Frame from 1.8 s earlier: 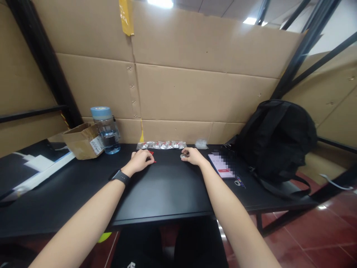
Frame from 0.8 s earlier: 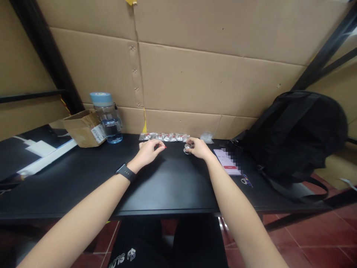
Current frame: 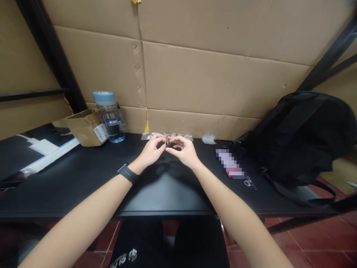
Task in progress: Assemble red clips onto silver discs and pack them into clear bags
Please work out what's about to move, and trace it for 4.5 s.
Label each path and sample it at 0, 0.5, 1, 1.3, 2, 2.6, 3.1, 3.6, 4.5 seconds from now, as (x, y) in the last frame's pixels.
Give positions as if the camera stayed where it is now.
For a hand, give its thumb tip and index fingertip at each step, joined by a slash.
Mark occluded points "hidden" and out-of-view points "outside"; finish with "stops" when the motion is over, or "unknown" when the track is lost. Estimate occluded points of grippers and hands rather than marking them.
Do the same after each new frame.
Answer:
silver disc: (167, 142) (171, 144) (172, 158) stops
silver disc: hidden hidden hidden (190, 151) (189, 151) (189, 150) (188, 148) (171, 143) (168, 142)
red clip: (166, 144) (170, 145) (173, 156) stops
red clip: hidden hidden hidden hidden hidden (153, 148) (165, 149) (169, 146) (167, 143)
left hand: (167, 144)/(169, 145) (169, 143)/(168, 144) (172, 155)/(171, 154) (168, 150)/(167, 151) (149, 147)/(153, 144) (154, 149)/(152, 151) (165, 150)/(167, 145) (169, 146)/(168, 140) (167, 145)/(165, 137)
right hand: (167, 150)/(170, 143) (172, 144)/(171, 148) (174, 151)/(174, 154) (198, 147)/(199, 145) (184, 146)/(180, 136) (188, 156)/(186, 149) (189, 153)/(188, 147) (173, 149)/(173, 141) (169, 151)/(171, 143)

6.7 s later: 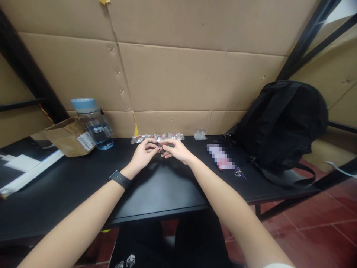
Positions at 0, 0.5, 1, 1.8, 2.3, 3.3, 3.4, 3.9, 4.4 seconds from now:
silver disc: (161, 149) (172, 141) (176, 146) (177, 155) (174, 153) (171, 151) (171, 150) (166, 153) (166, 153)
silver disc: (160, 149) (172, 141) (175, 146) (177, 155) (173, 153) (171, 152) (170, 151) (166, 155) (166, 155)
red clip: (163, 148) (175, 140) (177, 145) (178, 155) (175, 154) hidden hidden (167, 155) (167, 155)
small clear plastic bag: (165, 145) (165, 145) (168, 148) (167, 153) (165, 154) (165, 155) (166, 156) (165, 158) (165, 158)
left hand: (160, 148)/(156, 143) (162, 153)/(162, 147) (167, 160)/(165, 157) (166, 172)/(172, 164) (165, 176)/(171, 167) (165, 177)/(171, 165) (164, 177)/(171, 166) (146, 146)/(150, 145) (146, 147)/(147, 147)
right hand: (161, 147)/(159, 143) (169, 147)/(172, 140) (174, 154)/(175, 150) (176, 167)/(179, 160) (172, 164)/(175, 158) (172, 157)/(172, 151) (170, 154)/(170, 149) (178, 149)/(176, 145) (181, 152)/(178, 148)

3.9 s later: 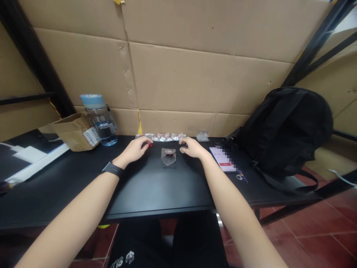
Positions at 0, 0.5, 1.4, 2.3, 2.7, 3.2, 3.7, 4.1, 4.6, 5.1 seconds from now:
silver disc: hidden (183, 149) (182, 144) (167, 143) (163, 143) stops
red clip: (150, 145) (150, 146) (151, 146) (161, 145) (161, 143) stops
left hand: (150, 144)/(154, 144) (150, 145)/(150, 146) (150, 146)/(149, 147) (162, 145)/(163, 141) (160, 143)/(162, 136) (160, 145)/(162, 136) (159, 142)/(161, 134) (159, 143)/(164, 136) (161, 142)/(158, 134) (161, 141)/(160, 135)
right hand: (181, 149)/(179, 145) (183, 152)/(181, 149) (181, 149)/(181, 140) (169, 150)/(169, 141) (164, 151)/(166, 140) (163, 151)/(166, 141) (163, 149)/(165, 142) (165, 147)/(166, 141) stops

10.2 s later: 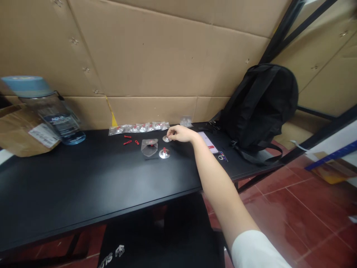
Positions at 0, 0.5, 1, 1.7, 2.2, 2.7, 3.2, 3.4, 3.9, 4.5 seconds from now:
silver disc: (167, 138) (167, 138) (169, 138) (166, 134) (161, 128) (149, 129) (148, 130) (148, 131) (151, 133) (152, 131)
red clip: (137, 142) (137, 142) hidden hidden (140, 133) (147, 130) (145, 131) (145, 131) (149, 134) (151, 133)
right hand: (171, 138)/(169, 138) (170, 137)/(168, 132) (169, 142)/(165, 138) (165, 136)/(166, 133) (160, 133)/(161, 126) (149, 134)/(152, 127) (148, 131)/(149, 130) (149, 131)/(150, 131) (153, 135)/(152, 137) (155, 137)/(155, 138)

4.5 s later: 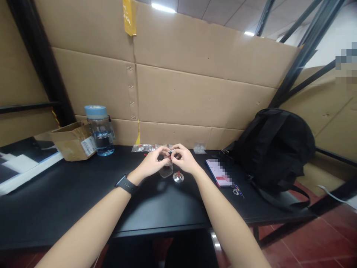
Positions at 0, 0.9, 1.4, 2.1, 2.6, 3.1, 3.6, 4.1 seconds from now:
silver disc: (178, 177) (177, 177) (170, 156) (168, 154) (175, 155) (176, 160) (189, 161) hidden
silver disc: (170, 154) (164, 152) (168, 156) (167, 154) (174, 155) (175, 160) (188, 162) hidden
red clip: (179, 175) (179, 172) (172, 156) (170, 155) (178, 155) (178, 158) (191, 159) hidden
red clip: (169, 156) (162, 152) (166, 155) (166, 155) hidden hidden hidden hidden
left hand: (169, 159)/(171, 153) (162, 152)/(162, 153) (166, 154)/(166, 156) (168, 154)/(167, 155) (157, 165)/(166, 161) (148, 164)/(157, 155) (165, 172)/(170, 168) (165, 167)/(165, 167)
right hand: (171, 159)/(171, 161) (178, 178)/(179, 176) (170, 155)/(172, 157) (169, 155)/(166, 149) (171, 161)/(172, 152) (174, 166)/(175, 159) (187, 166)/(188, 159) (178, 168)/(175, 160)

